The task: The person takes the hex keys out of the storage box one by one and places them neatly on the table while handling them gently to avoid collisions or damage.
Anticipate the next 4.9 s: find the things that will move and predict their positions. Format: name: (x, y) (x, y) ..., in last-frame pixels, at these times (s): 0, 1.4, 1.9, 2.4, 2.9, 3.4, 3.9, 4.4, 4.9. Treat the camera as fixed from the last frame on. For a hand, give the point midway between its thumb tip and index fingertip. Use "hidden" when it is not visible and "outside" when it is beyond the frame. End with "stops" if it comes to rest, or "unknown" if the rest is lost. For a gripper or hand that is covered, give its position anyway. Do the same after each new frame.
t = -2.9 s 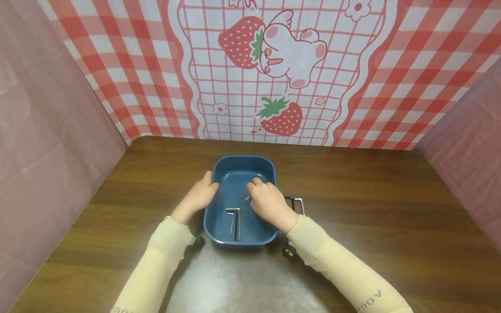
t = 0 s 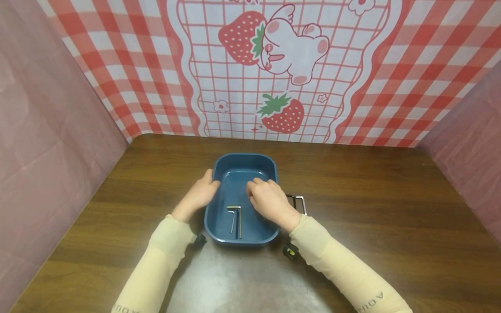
gold hex key: hidden (251, 194) (259, 190) (265, 188) (273, 189) (281, 189) (287, 191) (295, 198) (302, 200)
right hand: (256, 194) (254, 194) (261, 186) (267, 180) (277, 173) (286, 173) (291, 175) (294, 181) (302, 185)

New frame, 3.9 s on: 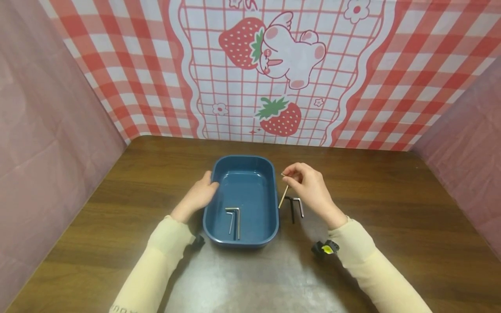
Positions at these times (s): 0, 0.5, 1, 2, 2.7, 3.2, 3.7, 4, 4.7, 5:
gold hex key: (285, 192) (292, 199) (299, 201) (311, 207) stops
right hand: (288, 176) (292, 183) (299, 187) (310, 194) stops

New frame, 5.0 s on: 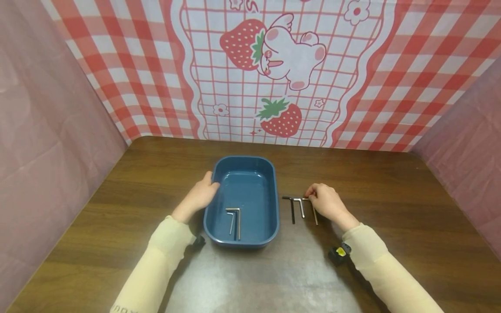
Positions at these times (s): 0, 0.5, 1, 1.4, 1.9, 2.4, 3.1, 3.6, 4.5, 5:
right hand: (313, 195) (312, 186) (299, 178) (281, 174) (262, 181) (244, 199) (241, 211) (240, 211) (246, 213) (245, 212)

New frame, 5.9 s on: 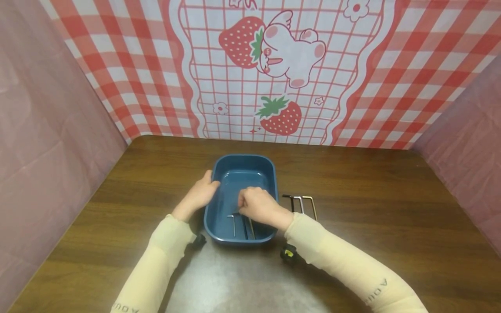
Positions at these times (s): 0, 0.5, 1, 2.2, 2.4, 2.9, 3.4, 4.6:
long gold hex key: (250, 221) (252, 214) (254, 211) (262, 196) (266, 192) (284, 190) (302, 195) (329, 211)
right hand: (245, 208) (248, 203) (250, 200) (263, 187) (266, 182) (283, 176) (298, 181) (323, 195)

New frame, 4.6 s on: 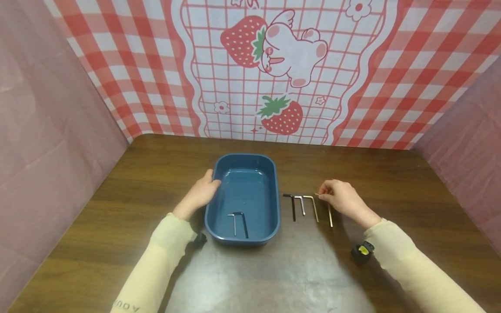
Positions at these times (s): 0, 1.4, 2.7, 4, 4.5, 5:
right hand: (324, 195) (325, 197) (324, 197) (303, 185) (277, 182) (257, 192)

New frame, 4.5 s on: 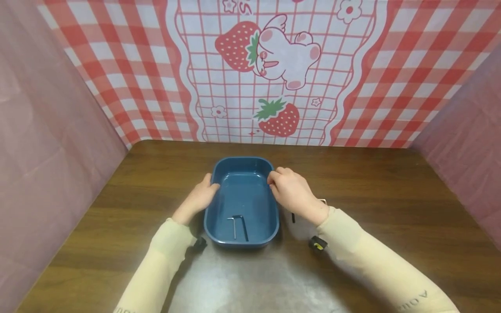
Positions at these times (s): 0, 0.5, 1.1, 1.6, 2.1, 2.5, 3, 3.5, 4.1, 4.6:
black hex key: (244, 225) (244, 225) (244, 225) (246, 231) (246, 231) (245, 226) (248, 226) (247, 223) (250, 217) (252, 209)
right hand: (275, 183) (255, 194) (246, 207) (243, 214) (243, 213) (245, 211) (245, 207) (245, 206) (248, 202) (252, 196)

